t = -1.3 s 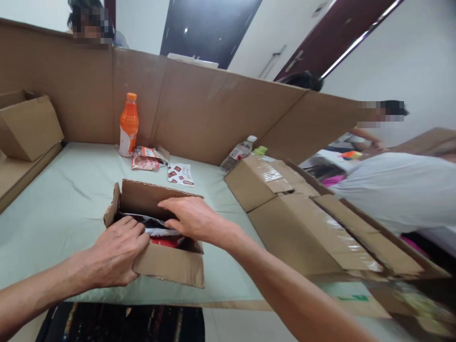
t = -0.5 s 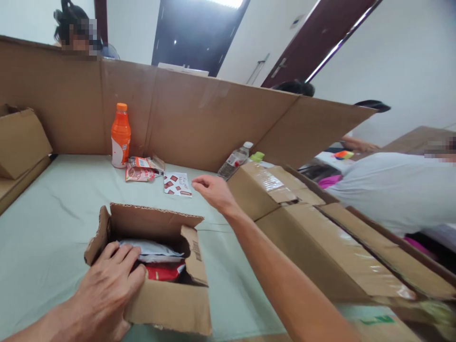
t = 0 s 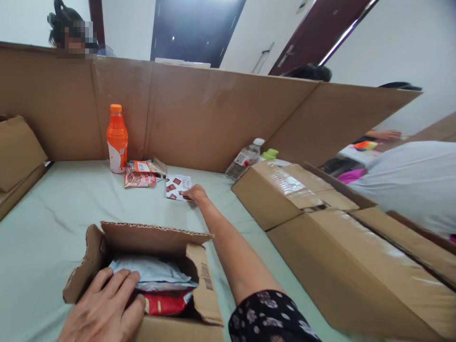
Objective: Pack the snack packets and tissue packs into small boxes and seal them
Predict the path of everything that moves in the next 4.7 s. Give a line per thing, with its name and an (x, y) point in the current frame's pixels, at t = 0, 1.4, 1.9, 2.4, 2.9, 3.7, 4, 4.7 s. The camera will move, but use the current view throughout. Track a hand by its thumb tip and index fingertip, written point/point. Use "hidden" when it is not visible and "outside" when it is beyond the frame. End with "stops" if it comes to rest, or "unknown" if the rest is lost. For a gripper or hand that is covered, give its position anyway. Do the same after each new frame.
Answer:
small cardboard box with clear tape: (146, 285) (153, 292) (150, 288) (147, 302) (152, 299) (157, 309) (154, 300) (245, 240)
white snack packet with brown squares: (178, 187) (184, 244) (139, 267) (147, 269) (147, 269) hidden hidden hidden
left hand: (135, 307)/(140, 303) (126, 341)/(136, 316) (127, 336)/(136, 310) outside/(89, 299) (93, 312)/(98, 276) (105, 278)/(119, 264) (108, 295)/(121, 269) (179, 231)/(176, 201)
right hand: (183, 188)/(188, 186) (206, 259)/(204, 257) (154, 264)/(150, 268) (196, 247)/(179, 222) (191, 237)/(183, 236) outside/(185, 272) (186, 336)/(173, 283) (237, 249)/(235, 224)

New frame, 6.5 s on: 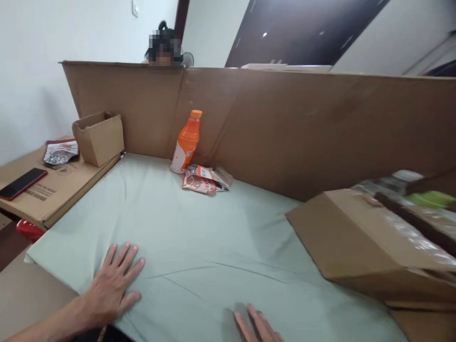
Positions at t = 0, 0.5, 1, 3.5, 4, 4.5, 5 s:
small cardboard box with torn flaps: (100, 138) (100, 138) (105, 137) (201, 234) (201, 234) (201, 234) (200, 239)
orange and white Three Squirrels packet: (207, 175) (207, 175) (207, 175) outside outside outside outside
left hand: (137, 285)/(146, 258) (97, 195)/(93, 175) (100, 135)/(95, 136) (161, 309)/(170, 268) outside outside (183, 256)/(178, 238)

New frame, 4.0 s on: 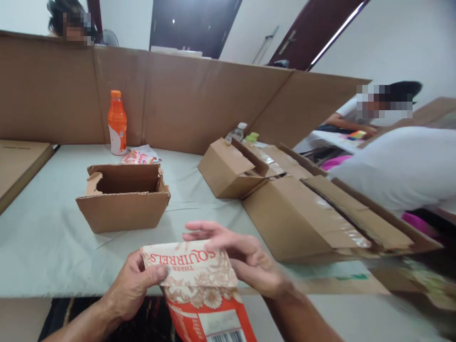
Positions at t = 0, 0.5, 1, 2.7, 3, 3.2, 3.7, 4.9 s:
small cardboard box with torn flaps: (125, 199) (125, 199) (127, 203) (149, 212) (146, 207) (142, 201) (135, 209) (142, 196)
orange and white Three Squirrels packet: (203, 290) (165, 273) (173, 125) (141, 216) stops
pink snack packet: (138, 159) (138, 159) (138, 159) (137, 163) (142, 167) (166, 135) (123, 201) (129, 211)
white snack packet with plain back: (147, 151) (147, 151) (147, 151) (147, 151) (147, 151) (147, 151) (147, 151) (147, 162)
left hand: (167, 266)/(169, 261) (160, 263)/(150, 275) (112, 218)/(107, 207) (110, 228)/(110, 231) (109, 223)/(111, 225) (111, 222)/(106, 222) (100, 221)/(95, 208) (106, 204)/(117, 206)
right hand: (228, 264)/(209, 249) (176, 263)/(168, 257) (188, 138)/(193, 122) (138, 161)/(141, 157) (143, 165)/(145, 163) (157, 142)/(159, 138) (134, 194)/(133, 200) (151, 157)/(152, 157)

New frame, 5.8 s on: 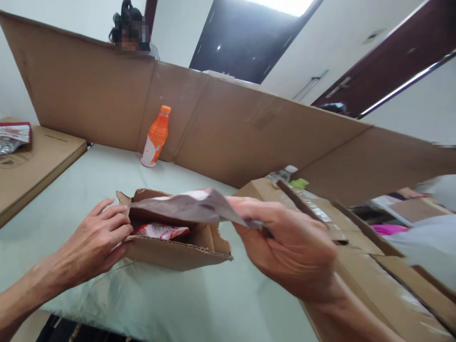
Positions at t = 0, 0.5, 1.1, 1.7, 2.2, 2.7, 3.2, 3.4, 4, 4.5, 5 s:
small cardboard box with torn flaps: (175, 236) (169, 230) (170, 232) (170, 235) (169, 234) (159, 224) (255, 284) (313, 314) (335, 272) (328, 285) (328, 285)
white snack packet with plain back: (196, 206) (161, 223) (169, 222) hidden hidden hidden hidden hidden hidden hidden hidden
left hand: (128, 235)/(132, 238) (130, 234)/(131, 242) (134, 243)/(135, 212) (137, 220)/(142, 205) (137, 217)/(146, 202) (136, 206)/(142, 198) (227, 245)/(230, 238) (287, 255)/(281, 236) (306, 290)/(289, 254) (207, 243)/(209, 229) outside/(208, 331)
right hand: (228, 214)/(212, 224) (171, 237)/(165, 235) (203, 227)/(188, 227) (200, 245)/(188, 217) (193, 248)/(184, 220) (179, 249)/(176, 215) (278, 331)/(292, 304) outside/(358, 338) (338, 297)/(361, 285) (291, 326)/(285, 308) (211, 281)/(211, 262)

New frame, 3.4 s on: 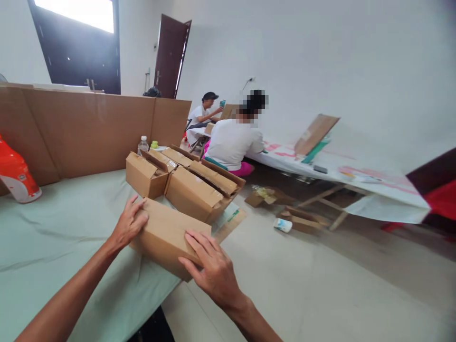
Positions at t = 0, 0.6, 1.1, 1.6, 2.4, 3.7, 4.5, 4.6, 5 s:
small cardboard box with torn flaps: (170, 237) (177, 200) (179, 210) stops
left hand: (145, 214)/(144, 201) (173, 222)/(163, 206) (118, 243)/(118, 228) outside/(142, 317) outside outside (97, 243)/(92, 228) (99, 245)/(95, 230) (102, 245)/(96, 230)
right hand: (182, 253)/(181, 234) (180, 215)/(183, 200) (171, 255)/(164, 246) (136, 270)/(131, 254) (150, 286)/(145, 269) (150, 287)/(146, 270) (153, 286)/(143, 270) (132, 261)/(125, 247) (98, 210)/(102, 202)

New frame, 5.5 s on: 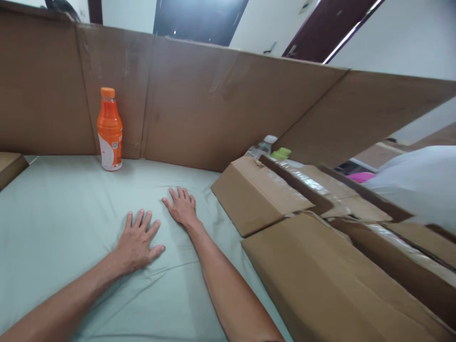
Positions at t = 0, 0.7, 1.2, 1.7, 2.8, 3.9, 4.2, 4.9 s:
small cardboard box with torn flaps: (342, 283) (342, 283) (342, 283) (314, 290) outside outside (145, 296) (152, 310)
pink snack packet: hidden hidden hidden hidden outside outside (357, 154) (110, 191)
white snack packet with plain back: hidden hidden hidden hidden (158, 340) outside (308, 249) (119, 186)
left hand: (162, 246)/(159, 221) (166, 322)/(172, 286) outside outside/(176, 302) outside/(87, 320) outside/(81, 322) outside/(43, 269) outside/(43, 277)
right hand: (164, 198)/(170, 189) (179, 264)/(180, 240) outside/(289, 334) (361, 325)/(342, 301) outside outside (306, 201)/(280, 194) (141, 183)/(141, 177)

